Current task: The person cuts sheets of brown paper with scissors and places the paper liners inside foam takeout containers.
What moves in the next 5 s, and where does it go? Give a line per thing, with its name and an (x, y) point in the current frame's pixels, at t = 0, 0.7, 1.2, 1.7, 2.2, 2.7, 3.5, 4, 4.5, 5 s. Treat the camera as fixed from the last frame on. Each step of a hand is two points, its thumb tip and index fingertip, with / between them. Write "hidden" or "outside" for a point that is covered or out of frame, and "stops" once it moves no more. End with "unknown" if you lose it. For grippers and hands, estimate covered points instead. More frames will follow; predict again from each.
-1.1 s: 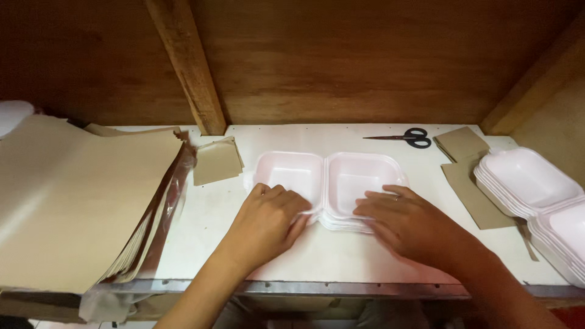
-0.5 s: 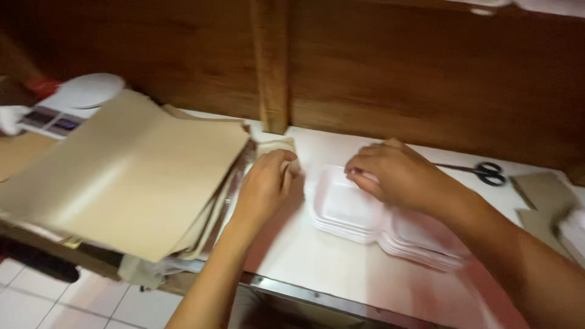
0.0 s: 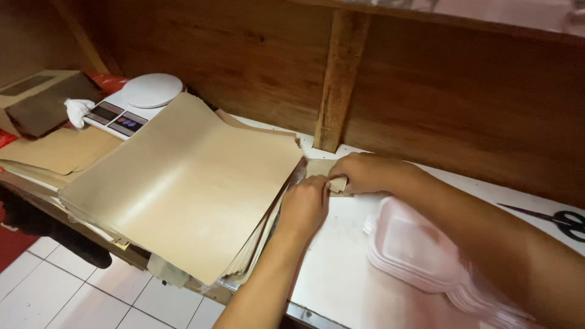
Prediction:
small brown paper liner: (327, 175) (338, 170) (520, 259) (530, 288) (517, 294) (496, 267) (496, 267) (496, 267) hidden hidden
white foam clamshell container: outside outside outside outside outside outside outside outside (517, 262) (459, 243)
left hand: (328, 186)/(326, 187) (327, 174)/(330, 172) (479, 250)/(484, 246) (509, 297)/(478, 277) (495, 292)/(491, 266) outside outside outside (477, 279)/(506, 270) (449, 277)/(468, 260)
right hand: (344, 190)/(331, 185) (344, 172)/(343, 167) (564, 283)/(537, 265) (560, 313)/(547, 317) (519, 309)/(507, 279) outside outside outside (561, 323)/(542, 303) (506, 306)/(496, 290)

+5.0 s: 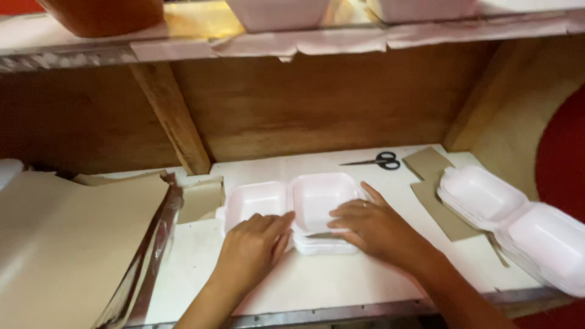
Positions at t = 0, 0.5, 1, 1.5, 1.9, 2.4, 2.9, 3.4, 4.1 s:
small brown paper liner: (200, 201) (200, 201) (200, 201) (200, 201) (193, 208) (205, 182) (320, 199) (331, 217) (335, 217)
left hand: (285, 232)/(292, 214) (290, 239)/(295, 217) (284, 230)/(286, 201) (198, 221)/(193, 215) (186, 225)/(183, 216) (198, 198)/(198, 191) (313, 216)/(305, 228) (316, 229)/(319, 217) (387, 173)/(378, 167)
right hand: (336, 236)/(329, 227) (335, 226)/(325, 211) (322, 211)/(321, 196) (196, 207)/(184, 207) (196, 210)/(196, 210) (215, 188)/(216, 189) (338, 223)/(333, 212) (340, 228)/(334, 211) (463, 195)/(461, 182)

